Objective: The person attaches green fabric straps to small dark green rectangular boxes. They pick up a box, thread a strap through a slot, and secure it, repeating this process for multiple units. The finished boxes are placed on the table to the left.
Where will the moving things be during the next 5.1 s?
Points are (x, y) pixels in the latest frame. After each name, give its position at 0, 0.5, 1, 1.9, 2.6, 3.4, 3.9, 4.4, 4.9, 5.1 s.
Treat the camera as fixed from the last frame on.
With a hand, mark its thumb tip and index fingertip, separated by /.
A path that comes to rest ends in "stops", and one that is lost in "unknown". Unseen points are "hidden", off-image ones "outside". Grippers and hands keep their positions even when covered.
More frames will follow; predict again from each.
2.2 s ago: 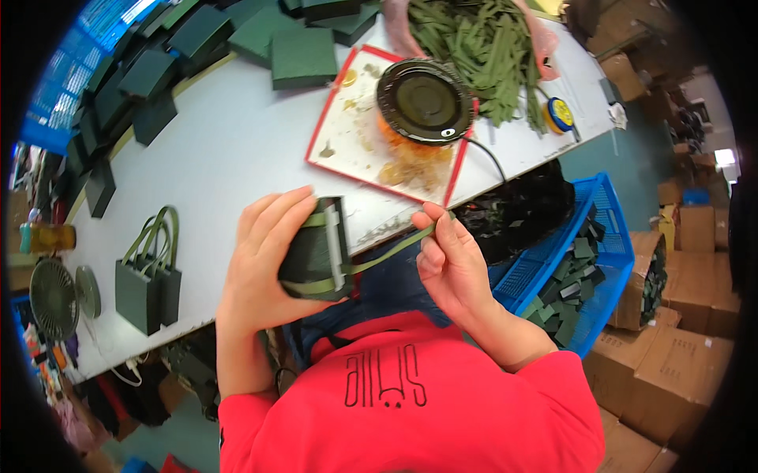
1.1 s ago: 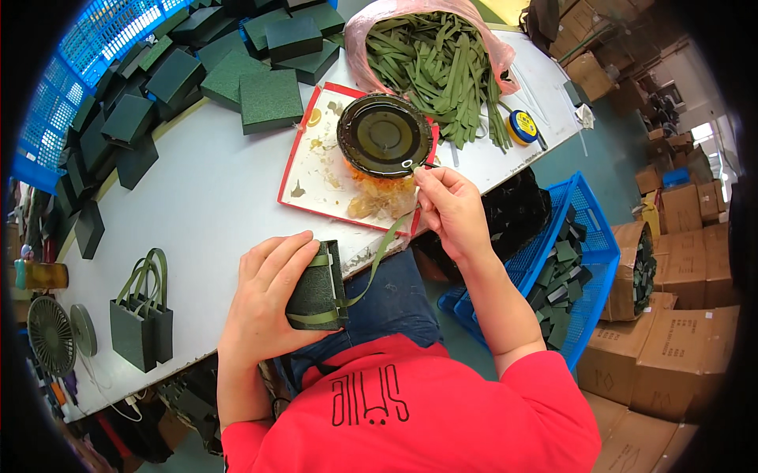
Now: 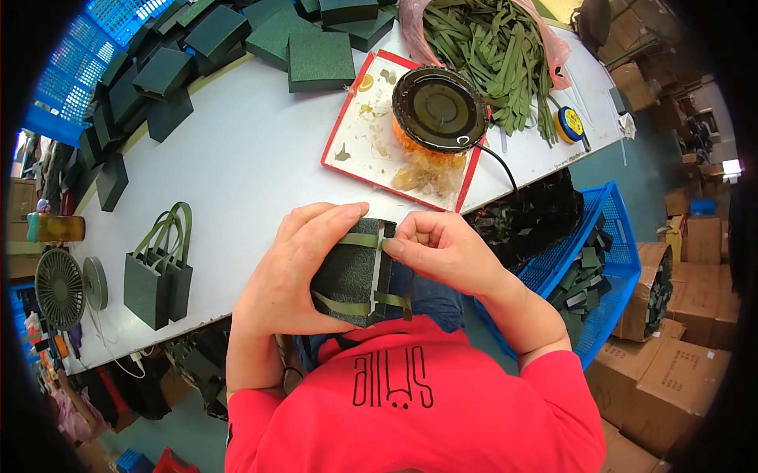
dark green box with straps: (353, 272) (361, 276) (343, 261) (285, 237) (123, 276) (134, 297) stops
green fabric strap: (405, 304) (394, 288) (393, 260) (366, 220) (156, 184) hidden hidden hidden hidden hidden
dark green box: (321, 59) (321, 59) (321, 59) (321, 59) (321, 59) (319, 57) (242, 220) (271, 221) (287, 220) (320, 234)
green fabric strap: hidden hidden hidden hidden hidden (545, 118) (497, 167) (492, 158) (487, 167) (447, 221)
left hand: (359, 307)/(363, 212) (355, 303)/(381, 232) (349, 294)/(353, 206) (295, 275)/(262, 189) (169, 267)/(109, 239) (297, 72)/(265, 65) (223, 205)/(229, 152) (294, 251)/(257, 180) (309, 255)/(279, 178) (336, 279)/(317, 180)
right hand: (387, 248)/(401, 258) (385, 253)/(395, 264) (401, 258)/(402, 260) (516, 128)/(519, 119) (514, 95)/(514, 87) (543, 118)/(538, 123) (498, 161)/(491, 170) (468, 149)/(466, 162) (470, 173)/(468, 184) (411, 243)/(415, 248)

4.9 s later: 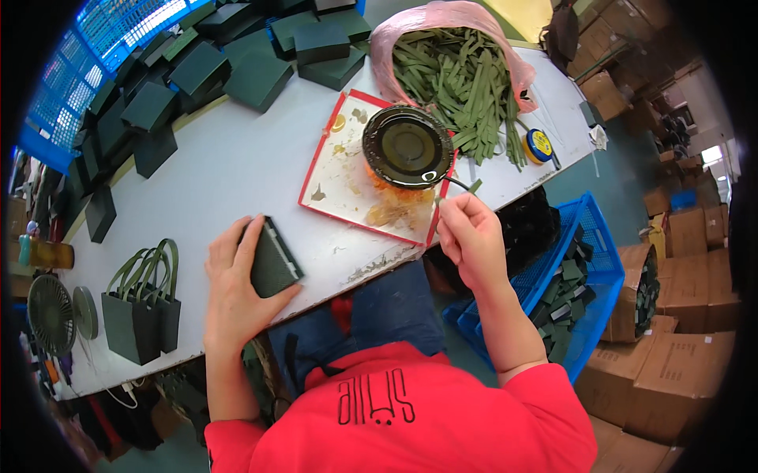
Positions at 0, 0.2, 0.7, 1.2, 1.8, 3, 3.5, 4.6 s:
dark green box: (270, 258) (301, 271) (316, 283) (330, 291) (323, 281) (322, 284) (322, 284) (336, 309)
green fabric strap: (456, 199) (418, 253) (399, 265) (406, 259) (401, 271) (393, 258) (393, 260) (370, 311)
left hand: (292, 289)/(261, 217) (318, 311)/(296, 220) (329, 322)/(318, 226) (331, 313)/(340, 240) (332, 313)/(322, 228) (326, 319)/(323, 238) (327, 319)/(322, 238) (336, 332)/(355, 264)
right hand: (439, 206)/(439, 217) (386, 276)/(390, 280) (348, 306)/(365, 311) (351, 308)/(368, 314) (397, 274)/(372, 265) (439, 185)/(429, 201) (437, 186)/(430, 202) (361, 282)/(378, 293)

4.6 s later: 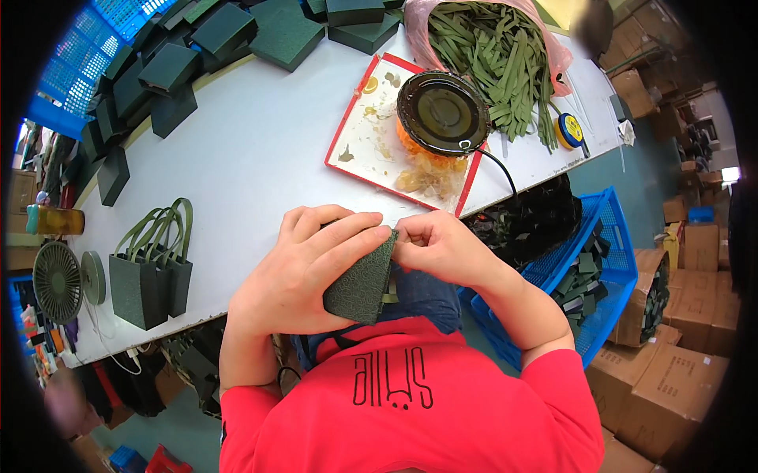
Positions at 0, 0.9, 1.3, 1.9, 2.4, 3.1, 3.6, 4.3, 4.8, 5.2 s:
dark green box: (359, 276) (356, 282) (257, 220) (256, 226) (256, 238) (264, 220) (268, 222) (331, 239) (342, 251) (343, 249)
green fabric strap: (392, 281) (416, 284) (321, 165) (222, 192) (267, 255) (269, 232) (272, 235) (319, 262) (330, 273) (335, 273)
green fabric strap: hidden hidden hidden hidden (515, 144) (485, 158) (483, 159) (430, 225) stops
left hand: (355, 302)/(383, 228) (353, 311)/(374, 228) (277, 253)/(246, 179) (219, 235)/(207, 247) (283, 279)/(285, 212) (289, 252)/(260, 180) (283, 256)/(266, 182) (347, 285)/(344, 191) (353, 297)/(360, 206) (351, 288)/(364, 212)
right hand: (385, 250)/(401, 263) (418, 230)/(425, 202) (544, 146)/(541, 140) (485, 132)/(477, 119) (513, 141)/(512, 136) (470, 160)/(462, 170) (463, 155)/(459, 168) (373, 266)/(382, 270) (362, 276)/(381, 283) (363, 268)/(371, 278)

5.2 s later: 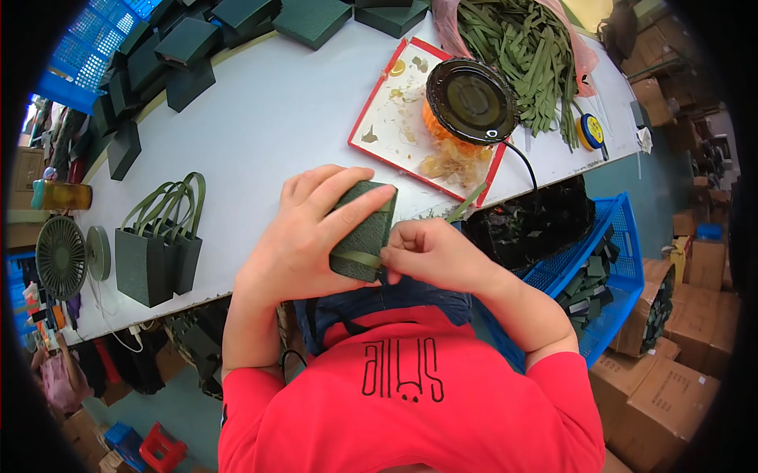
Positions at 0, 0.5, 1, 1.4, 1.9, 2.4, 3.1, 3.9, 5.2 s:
dark green box: (362, 232) (355, 226) (352, 214) (361, 213) (357, 214) (352, 213) (353, 234) (318, 238) (339, 244)
green fabric strap: (353, 255) (345, 251) (347, 244) (355, 254) (353, 257) (348, 254) (333, 275) (297, 273) (323, 275)
green fabric strap: (452, 216) (451, 212) (433, 232) (451, 217) (451, 217) (452, 215) (439, 231) (421, 230) (464, 217)
left hand: (367, 273)/(388, 194) (364, 265)/(376, 183) (365, 254)/(374, 173) (373, 246)/(383, 183) (371, 247)/(380, 186) (363, 243)/(370, 181) (384, 278)/(354, 189) (350, 283)/(300, 188) (364, 286)/(336, 201)
right hand: (380, 253)/(387, 263) (396, 240)/(404, 235) (430, 218)/(423, 215) (387, 246)/(398, 248) (385, 249)/(398, 248) (398, 245)/(401, 242) (453, 229)/(438, 203) (514, 209)/(518, 171) (519, 182)/(502, 174)

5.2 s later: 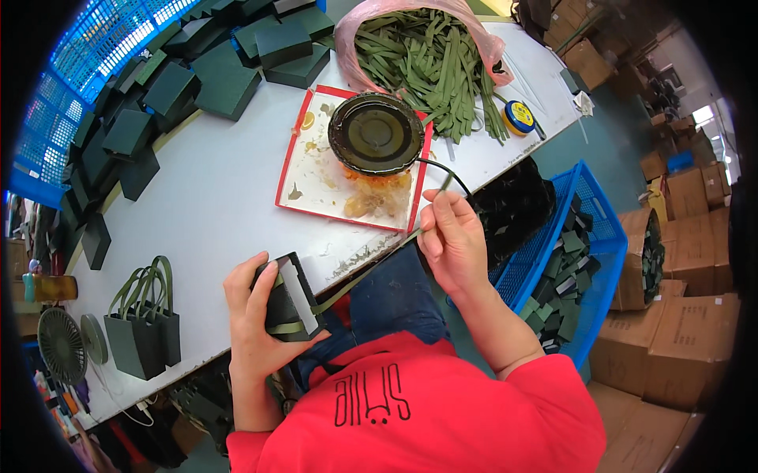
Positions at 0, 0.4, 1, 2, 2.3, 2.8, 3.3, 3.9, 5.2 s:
dark green box: (288, 298) (298, 292) (301, 293) (309, 298) (309, 299) (309, 297) (315, 302) (305, 298) (290, 293)
green fabric strap: (281, 328) (291, 323) (296, 322) (303, 328) (304, 328) (305, 325) (310, 332) (302, 326) (297, 320)
green fabric strap: (397, 245) (394, 251) (393, 251) (380, 307) (384, 304) (379, 293) (373, 301) (368, 282) (354, 281)
left hand: (324, 329)/(273, 262) (330, 325)/(284, 254) (338, 326)/(292, 254) (341, 331)/(311, 256) (338, 329)/(315, 258) (330, 327)/(313, 258) (331, 331)/(319, 264) (336, 330)/(299, 248) (315, 317)/(291, 253)
right hand: (442, 196)/(425, 194) (425, 176)/(416, 175) (406, 170)/(405, 179) (340, 269)/(346, 271) (336, 269)/(347, 267) (343, 253)/(343, 260) (345, 272)/(353, 263) (472, 193)/(455, 172) (315, 256)/(324, 255)

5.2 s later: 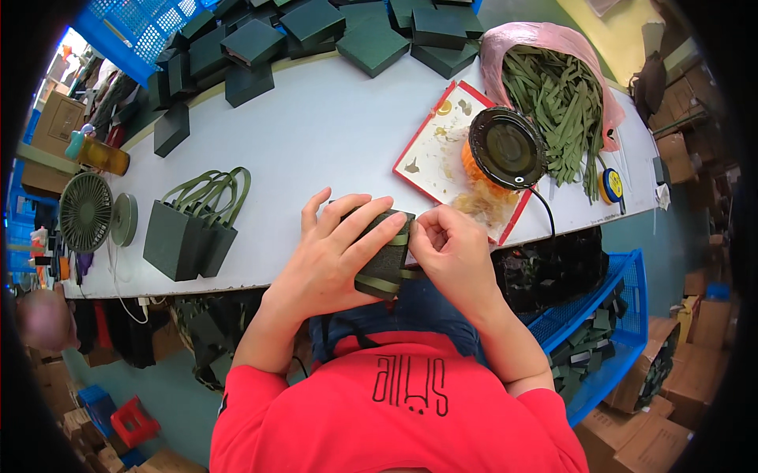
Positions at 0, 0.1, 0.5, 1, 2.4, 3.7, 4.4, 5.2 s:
dark green box: (381, 254) (381, 254) (384, 251) (350, 225) (151, 242) stops
green fabric strap: (373, 283) (375, 282) (375, 279) (355, 245) hidden hidden hidden hidden
green fabric strap: (419, 270) (420, 270) (427, 260) (428, 217) (211, 176) stops
dark green box: (251, 43) (251, 43) (251, 43) (251, 43) (251, 43) (349, 210) (441, 337) (424, 305)
green fabric strap: hidden hidden hidden hidden hidden (587, 169) (497, 272) (506, 242)
left hand: (386, 287)/(402, 218) (387, 287)/(402, 217) (391, 287)/(400, 211) (372, 263)/(369, 191) (321, 97)/(296, 66) (337, 242)/(360, 166) (416, 383)/(472, 299) (412, 346)/(442, 258)
right hand: (414, 231)/(421, 233) (416, 232)/(422, 233) (437, 223)/(442, 227) (474, 237)/(461, 226) (546, 255)/(532, 263) (588, 178)/(595, 167) (500, 292)/(498, 283) (507, 241)/(498, 241)

